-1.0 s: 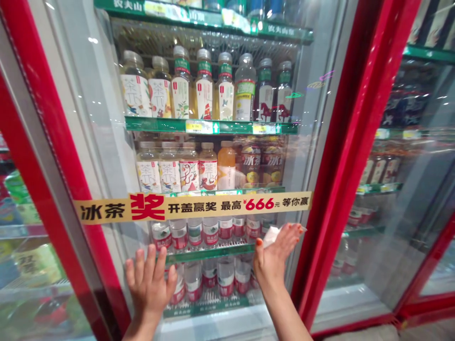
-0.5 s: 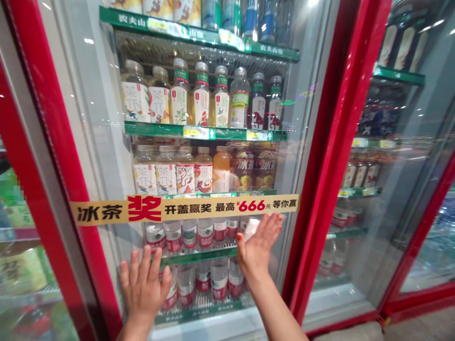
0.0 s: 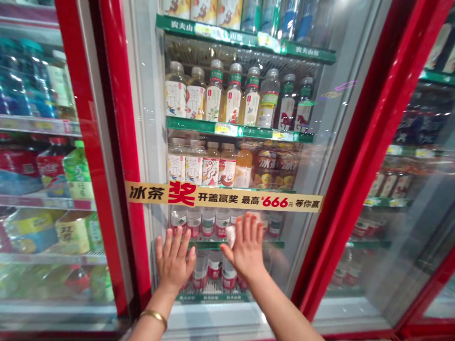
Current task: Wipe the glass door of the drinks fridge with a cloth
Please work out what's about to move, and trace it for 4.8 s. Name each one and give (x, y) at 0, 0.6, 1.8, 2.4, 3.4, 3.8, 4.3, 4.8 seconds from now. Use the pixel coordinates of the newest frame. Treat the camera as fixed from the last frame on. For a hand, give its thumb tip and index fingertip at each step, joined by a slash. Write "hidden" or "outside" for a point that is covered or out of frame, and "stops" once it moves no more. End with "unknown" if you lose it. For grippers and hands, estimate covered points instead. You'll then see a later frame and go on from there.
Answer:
white wiping cloth: (232, 235) hidden (197, 261) (146, 242) (187, 230) (146, 263) (157, 244) (169, 225)
left hand: (190, 245)/(189, 232) (182, 262)/(176, 251) (204, 261)/(199, 244) (193, 242)/(165, 233) (213, 238)/(180, 226) (197, 264)/(178, 248) unknown
right hand: (224, 243)/(240, 219) (198, 286)/(192, 259) (275, 250)/(279, 235) stops

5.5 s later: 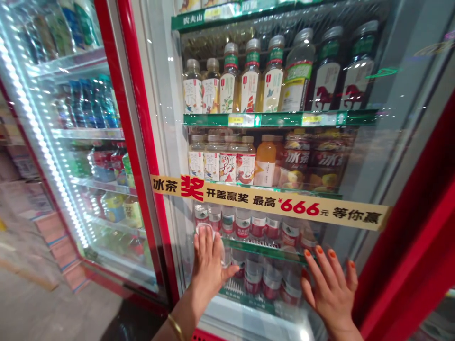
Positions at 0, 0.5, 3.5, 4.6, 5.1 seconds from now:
white wiping cloth: (210, 241) (218, 241) (159, 44) (223, 175) (230, 195)
left hand: (241, 262)/(218, 232) (237, 256)/(222, 230) (208, 111)/(196, 68) (221, 192)/(233, 149) (230, 215)/(251, 172)
right hand: (303, 270)/(309, 255) (294, 262)/(307, 250) unknown

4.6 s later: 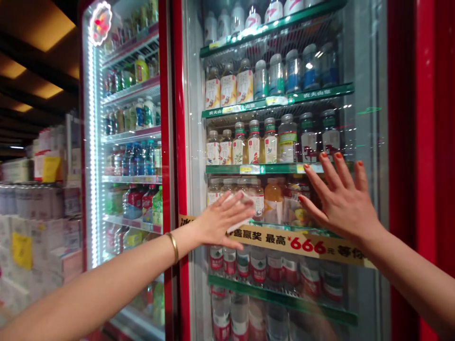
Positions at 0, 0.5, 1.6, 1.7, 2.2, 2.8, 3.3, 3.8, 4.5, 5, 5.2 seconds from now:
white wiping cloth: (240, 214) (246, 232) (236, 129) (215, 116) (269, 104) (338, 185) (358, 186) (335, 128) (341, 102) (364, 76) (281, 127)
left hand: (238, 229)/(247, 194) (247, 252)/(262, 213) (246, 173)/(248, 141) (248, 154)/(239, 122) (291, 154)/(290, 115) (323, 207)/(352, 183) (338, 229)/(368, 198) (225, 174)/(228, 151) (221, 175)/(218, 152) stops
right hand: (300, 196)/(304, 163) (298, 197)/(306, 165) (300, 195)/(308, 164) (300, 195)/(308, 163) (313, 204)/(338, 177) (325, 212)/(372, 190) (341, 221)/(384, 190) (270, 162)/(293, 126) (287, 143)/(296, 109) (282, 117)/(302, 84) (255, 166)/(257, 132)

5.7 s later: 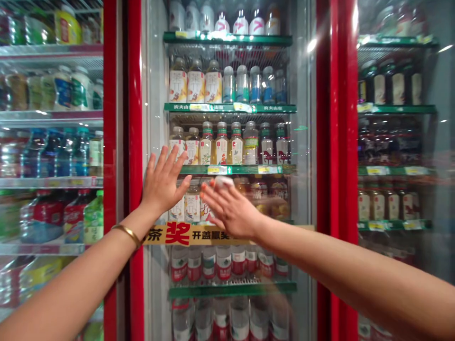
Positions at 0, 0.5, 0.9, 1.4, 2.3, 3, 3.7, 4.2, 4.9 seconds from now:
white wiping cloth: (223, 185) (261, 226) (299, 221) (295, 307) (297, 283) (296, 290) (307, 299) (273, 267) (297, 272)
left hand: (190, 178)/(186, 151) (190, 178)/(187, 152) (190, 178)/(187, 152) (191, 177)/(187, 151) (189, 179)/(185, 155) (186, 178)/(185, 155) (181, 222)/(185, 200) (188, 281)/(188, 261) (180, 315)/(174, 286)
right hand: (215, 204)/(208, 178) (246, 248)/(239, 222) (270, 226)/(291, 204) (278, 311)/(300, 282) (271, 289)/(294, 267) (271, 299)/(292, 280) (271, 303)/(286, 286) (248, 287)/(266, 263) (255, 280)/(280, 263)

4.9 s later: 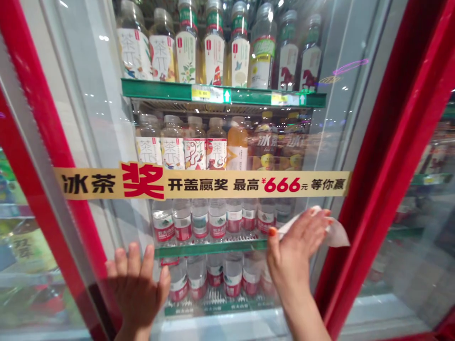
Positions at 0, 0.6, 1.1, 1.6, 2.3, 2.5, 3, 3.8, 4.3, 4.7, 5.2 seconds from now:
white wiping cloth: (318, 229) (248, 286) (268, 286) (301, 261) (253, 254) (302, 247) (306, 235) (310, 230) (300, 226) (216, 259) (181, 242)
left hand: (164, 277)/(149, 251) (163, 274)/(149, 252) (162, 267)/(151, 252) (162, 267)/(150, 253) (162, 271)/(150, 258) (163, 272)/(150, 259) (166, 275)/(150, 261) (166, 277)/(153, 264) (168, 281)/(153, 266) (195, 302)/(183, 285) (202, 268)/(183, 247)
right hand: (257, 239)/(294, 221) (229, 299)/(241, 273) (235, 302)/(246, 277) (262, 271)/(283, 249) (234, 267)/(244, 246) (261, 262)/(280, 240) (260, 246)/(286, 226) (260, 240)/(286, 219) (253, 241)/(275, 219) (207, 296)/(198, 265) (285, 262)/(298, 243)

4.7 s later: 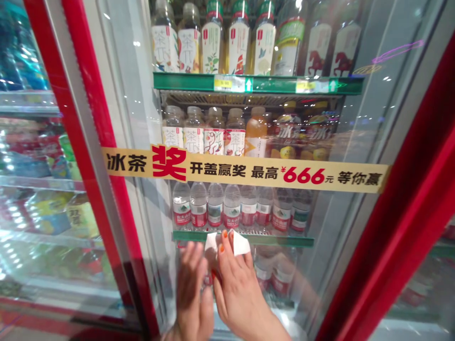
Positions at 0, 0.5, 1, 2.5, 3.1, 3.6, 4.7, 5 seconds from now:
white wiping cloth: (229, 243) (198, 223) (224, 246) (212, 192) (266, 212) (264, 251) (172, 277) hidden
left hand: (208, 280)/(199, 260) (215, 250)/(200, 226) (237, 271)/(222, 232) (236, 230)/(231, 205) (267, 238)/(277, 215) (266, 267)/(270, 243) (211, 306)/(201, 284) (237, 318)/(239, 296)
right hand: (219, 275)/(212, 245) (300, 257)/(316, 239) (294, 258)/(311, 240) (290, 255)/(311, 239) (290, 254)/(310, 239) (291, 255)/(311, 240) (284, 275)/(298, 260) (262, 311)/(281, 303)

